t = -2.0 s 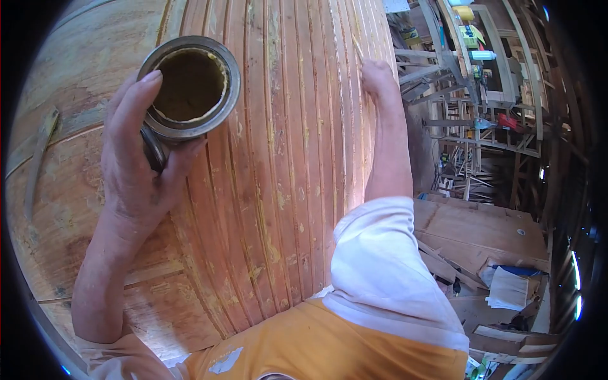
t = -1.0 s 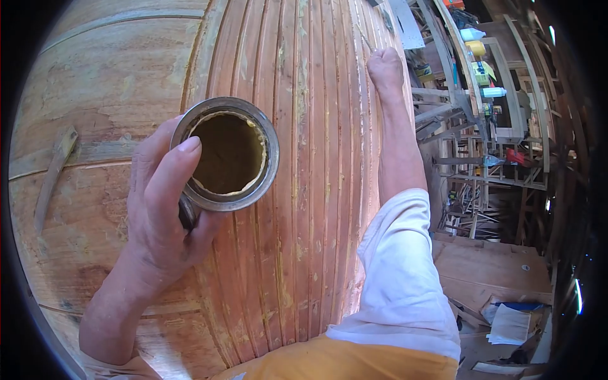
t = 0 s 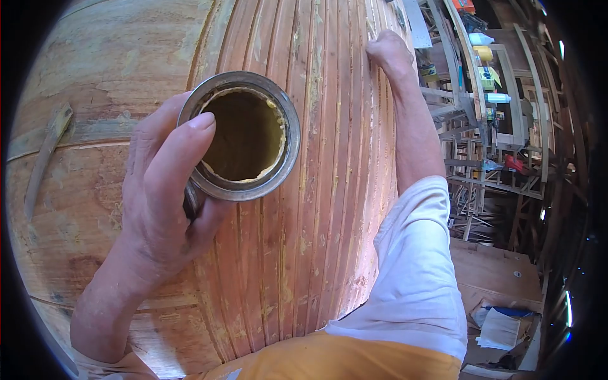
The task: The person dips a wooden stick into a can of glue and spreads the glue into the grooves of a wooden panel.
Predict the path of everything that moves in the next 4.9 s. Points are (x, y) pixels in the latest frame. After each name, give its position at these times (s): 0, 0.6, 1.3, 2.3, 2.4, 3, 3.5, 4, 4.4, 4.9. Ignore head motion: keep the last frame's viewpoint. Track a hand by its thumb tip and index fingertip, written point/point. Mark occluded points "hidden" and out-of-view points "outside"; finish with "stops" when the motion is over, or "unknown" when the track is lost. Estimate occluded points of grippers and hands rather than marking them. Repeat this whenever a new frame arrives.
open metal can of glue: (238, 138) (236, 137) (235, 138) (242, 150) (247, 156) (283, 215) (147, 120) (132, 102) stops
thin wooden stick: (371, 33) (367, 25) (369, 33) (385, 92) (376, 141) (318, 207) (416, 92) (357, 36) (372, 55) (364, 54)
left hand: (212, 170)/(212, 118) (211, 174)/(211, 115) (215, 178)/(208, 117) (229, 186)/(218, 101) (232, 191)/(229, 116) (263, 234)/(290, 227) (157, 169)/(100, 106) (129, 149)/(98, 80) (138, 153)/(99, 78) (134, 151)/(95, 80)
right hand: (371, 42)/(378, 42) (366, 27)/(368, 41) (367, 39)/(370, 50) (405, 120)/(404, 129) (416, 169)/(421, 175) (333, 215)/(358, 210) (422, 132)/(418, 147) (364, 48)/(363, 55) (378, 75)/(379, 80) (364, 72)/(365, 82)

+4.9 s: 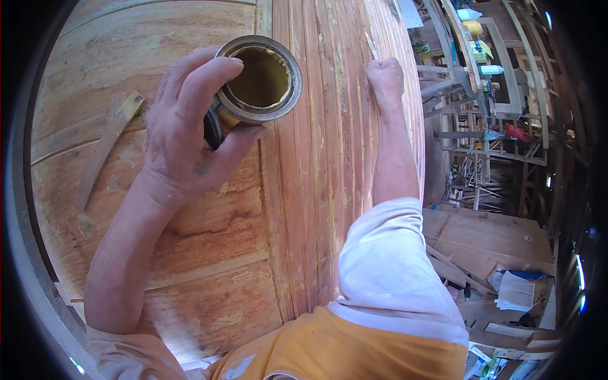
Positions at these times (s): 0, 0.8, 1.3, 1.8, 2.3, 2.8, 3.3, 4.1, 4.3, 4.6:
thin wooden stick: (371, 47) (371, 42) (373, 40) (377, 47) (376, 47) (373, 48) (371, 39) (355, 23) stops
right hand: (373, 61)/(374, 69) (375, 55)/(380, 62) (376, 55)/(378, 62) (380, 52)/(388, 62) (376, 52)/(372, 66) (376, 52)/(375, 69) (374, 48)/(378, 64) (362, 33)/(366, 43) (369, 33)/(378, 41) (365, 34)/(373, 40)

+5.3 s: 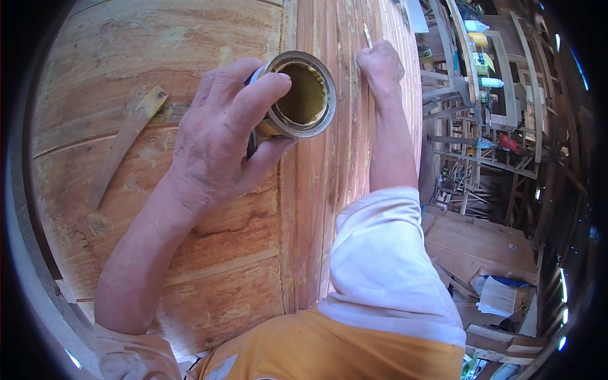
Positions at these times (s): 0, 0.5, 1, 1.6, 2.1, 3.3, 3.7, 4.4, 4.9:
right hand: (365, 48)/(372, 53) (372, 47)/(374, 52) (372, 46)/(369, 57) (371, 39)/(367, 51) (374, 41)/(377, 51) (384, 45)/(391, 50) (379, 45)/(387, 50) (385, 50)/(387, 56) (368, 46)/(373, 51)

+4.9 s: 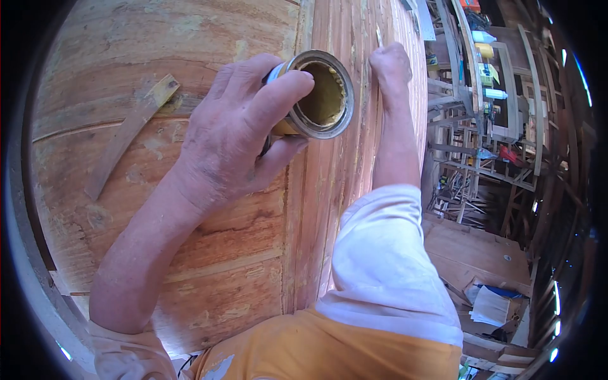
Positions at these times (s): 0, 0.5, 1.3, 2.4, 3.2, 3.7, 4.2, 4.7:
thin wooden stick: (379, 37) (383, 47) (378, 37) (383, 43) (373, 42) (373, 23) (374, 26) (381, 67)
right hand: (380, 51)/(385, 57) (386, 60)/(390, 64) (386, 51)/(390, 55) (390, 55)/(390, 62) (372, 55)/(374, 61) (372, 35)/(375, 39) (372, 42)/(376, 45) (391, 84)/(398, 88)

